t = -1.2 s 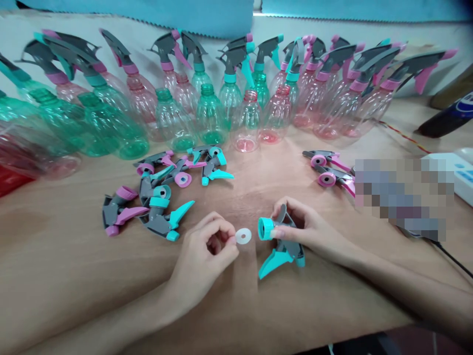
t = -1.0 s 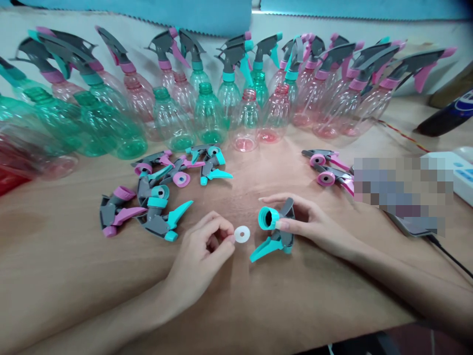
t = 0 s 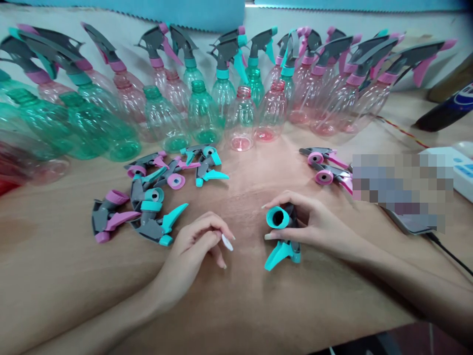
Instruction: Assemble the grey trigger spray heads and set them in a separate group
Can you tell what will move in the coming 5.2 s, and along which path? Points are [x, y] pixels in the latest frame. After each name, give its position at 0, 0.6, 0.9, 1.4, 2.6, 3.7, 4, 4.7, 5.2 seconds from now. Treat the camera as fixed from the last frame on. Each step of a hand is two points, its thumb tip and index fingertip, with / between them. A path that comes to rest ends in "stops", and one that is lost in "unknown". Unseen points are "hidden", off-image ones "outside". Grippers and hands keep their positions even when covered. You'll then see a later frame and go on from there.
grey spray head with teal trigger: [284, 235] [280, 237] [278, 238] [273, 259] [272, 273] [272, 277] [274, 270] [275, 278] [277, 282]
white plastic washer: [227, 243] [222, 253] [223, 252] [250, 236] [264, 254] [267, 262] [272, 254] [274, 266] [273, 270]
left hand: [221, 233]/[230, 243] [219, 263]/[242, 244] [225, 258]/[226, 244] [229, 241]/[254, 236] [256, 252]/[260, 251] [263, 278]/[259, 280] [277, 290]/[274, 272] [265, 277]/[268, 278] [268, 288]/[273, 288]
right hand: [271, 240]/[265, 213] [266, 239]/[263, 215] [265, 241]/[263, 215] [266, 272]/[257, 235] [265, 283]/[261, 242] [269, 280]/[279, 247] [272, 274]/[284, 244] [274, 284]/[284, 254] [275, 288]/[283, 255]

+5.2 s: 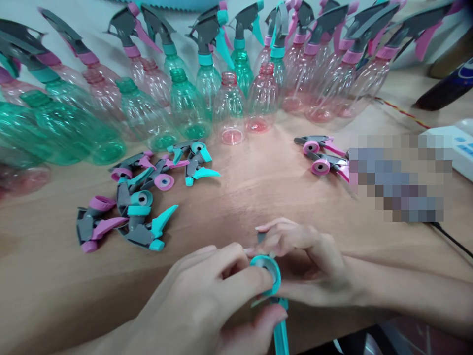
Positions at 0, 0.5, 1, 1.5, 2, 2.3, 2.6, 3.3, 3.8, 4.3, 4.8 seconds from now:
grey spray head with teal trigger: [271, 286] [267, 290] [270, 286] [282, 242] [327, 194] [329, 187] stops
grey spray head with teal trigger: [145, 233] [145, 233] [145, 233] [145, 233] [145, 233] [145, 233] [145, 233] [200, 237] [217, 208] [227, 217] [228, 220]
white plastic washer: [265, 274] [263, 280] [265, 274] [274, 229] [305, 200] [317, 188] stops
white plastic washer: hidden hidden hidden hidden hidden hidden hidden [177, 262] [217, 223] [219, 234] hidden
left hand: [261, 293]/[266, 293] [265, 296]/[259, 284] [265, 300]/[268, 288] [259, 292]/[267, 264] [149, 253]/[140, 229] [132, 255]/[123, 231] [142, 220]/[130, 206] [175, 280]/[180, 249] [220, 230]/[220, 217] [224, 239]/[222, 230] [222, 240]/[217, 230]
right hand: [269, 292]/[275, 260] [268, 300]/[268, 267] [269, 298]/[273, 262] [280, 248]/[273, 221] [313, 181]/[294, 171] [282, 234]/[295, 233] [309, 224]/[321, 216] [187, 290]/[171, 230] [227, 231]/[209, 219] [221, 243]/[213, 227] [220, 244]/[211, 229]

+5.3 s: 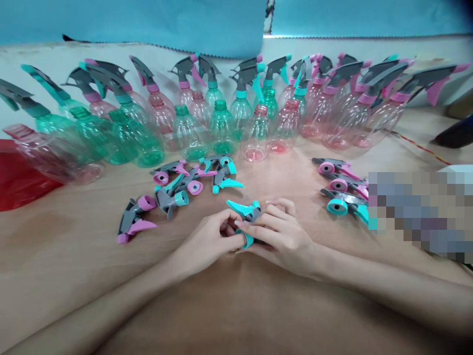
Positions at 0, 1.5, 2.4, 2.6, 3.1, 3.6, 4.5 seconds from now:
white plastic washer: hidden [248, 226] [247, 232] [245, 231] [243, 234] [249, 230] [248, 236]
left hand: [242, 241]/[242, 233] [235, 225]/[246, 224] [240, 227]/[244, 232] [238, 228]/[241, 235] [234, 238]/[238, 244] [248, 243]/[252, 240] [240, 236]/[244, 235]
right hand: [245, 243]/[239, 229] [246, 232]/[244, 218] [247, 236]/[244, 227] [247, 233]/[244, 220] [248, 241]/[246, 221] [247, 246]/[246, 223] [246, 244]/[246, 230]

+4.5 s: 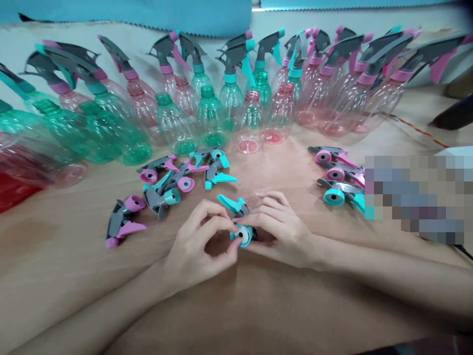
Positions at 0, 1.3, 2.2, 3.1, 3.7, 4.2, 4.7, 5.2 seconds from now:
grey spray head with teal trigger: [243, 224] [245, 219] [246, 220] [242, 223] [243, 225] [287, 232] [336, 207] [342, 196]
grey spray head with teal trigger: [214, 172] [214, 172] [214, 172] [214, 172] [214, 172] [214, 172] [216, 171] [232, 180]
white plastic washer: [242, 235] [243, 230] [244, 230] [241, 232] [241, 236] [281, 237] [328, 213] [333, 202]
left hand: [233, 235]/[238, 234] [237, 246]/[241, 240] [239, 243]/[239, 231] [242, 254]/[245, 242] [240, 244]/[244, 231] [234, 223]/[240, 210] [224, 166]/[218, 161] [240, 183]/[238, 178]
right hand: [240, 243]/[240, 228] [244, 234]/[242, 224] [243, 238]/[242, 223] [243, 241]/[243, 228] [242, 239]/[240, 226] [272, 233]/[271, 216] [314, 216]/[312, 198] [319, 203]/[312, 192]

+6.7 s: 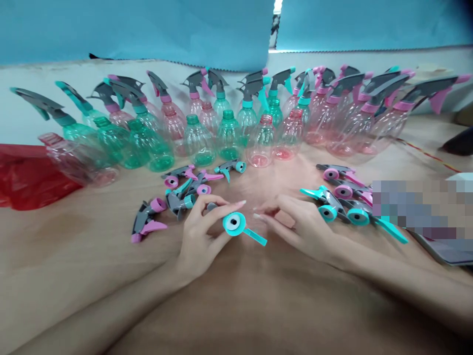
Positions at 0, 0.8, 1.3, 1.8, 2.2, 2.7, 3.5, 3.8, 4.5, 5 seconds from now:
grey spray head with teal trigger: [231, 223] [229, 220] [229, 217] [231, 216] [231, 216] [233, 217] [233, 217] [236, 223] [237, 222] [242, 231]
white plastic washer: [234, 223] [235, 220] [238, 218] hidden hidden hidden [247, 215] [250, 215] [251, 214] [246, 230]
left hand: [235, 222]/[243, 205] [236, 222]/[241, 199] [232, 220]/[241, 200] [230, 219]/[241, 200] [232, 220]/[243, 199] [234, 222]/[245, 201] [238, 223]/[245, 204] [243, 230]/[241, 205] [241, 227]/[239, 214] [244, 235]/[244, 213]
right hand: [263, 221]/[258, 217] [240, 225]/[249, 206] [243, 229]/[247, 210] [244, 226]/[247, 209] [248, 222]/[246, 207] [254, 220]/[246, 203] [258, 216]/[251, 206] [259, 212]/[259, 203] [255, 217]/[267, 230] [248, 234]/[281, 234]

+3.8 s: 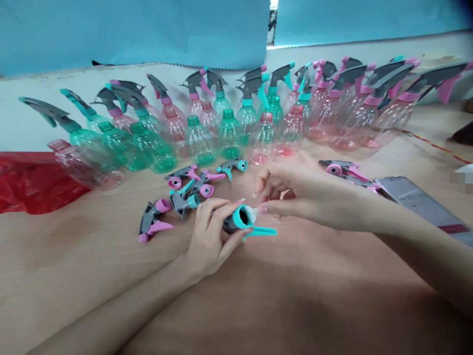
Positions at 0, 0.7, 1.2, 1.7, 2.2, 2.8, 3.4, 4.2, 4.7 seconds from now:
grey spray head with teal trigger: [239, 222] [241, 220] [245, 229] [245, 227] [245, 227] [244, 225] [242, 222] [292, 200] [321, 187]
white plastic washer: [253, 213] [254, 212] [250, 228] [249, 225] [249, 225] [249, 222] [246, 221] [288, 199] [312, 186]
left hand: [246, 228]/[243, 204] [245, 225]/[242, 213] [247, 233]/[247, 212] [249, 233]/[249, 212] [249, 234]/[248, 209] [252, 237]/[248, 206] [247, 234]/[239, 211] [239, 217]/[238, 205] [242, 176]/[243, 166]
right hand: [261, 210]/[261, 201] [258, 216]/[270, 227] [251, 232]/[283, 231] [265, 224]/[264, 231] [267, 214]/[270, 228] [267, 219]/[265, 230] [252, 248]/[248, 205] [302, 186]/[302, 181] [310, 176]/[308, 163]

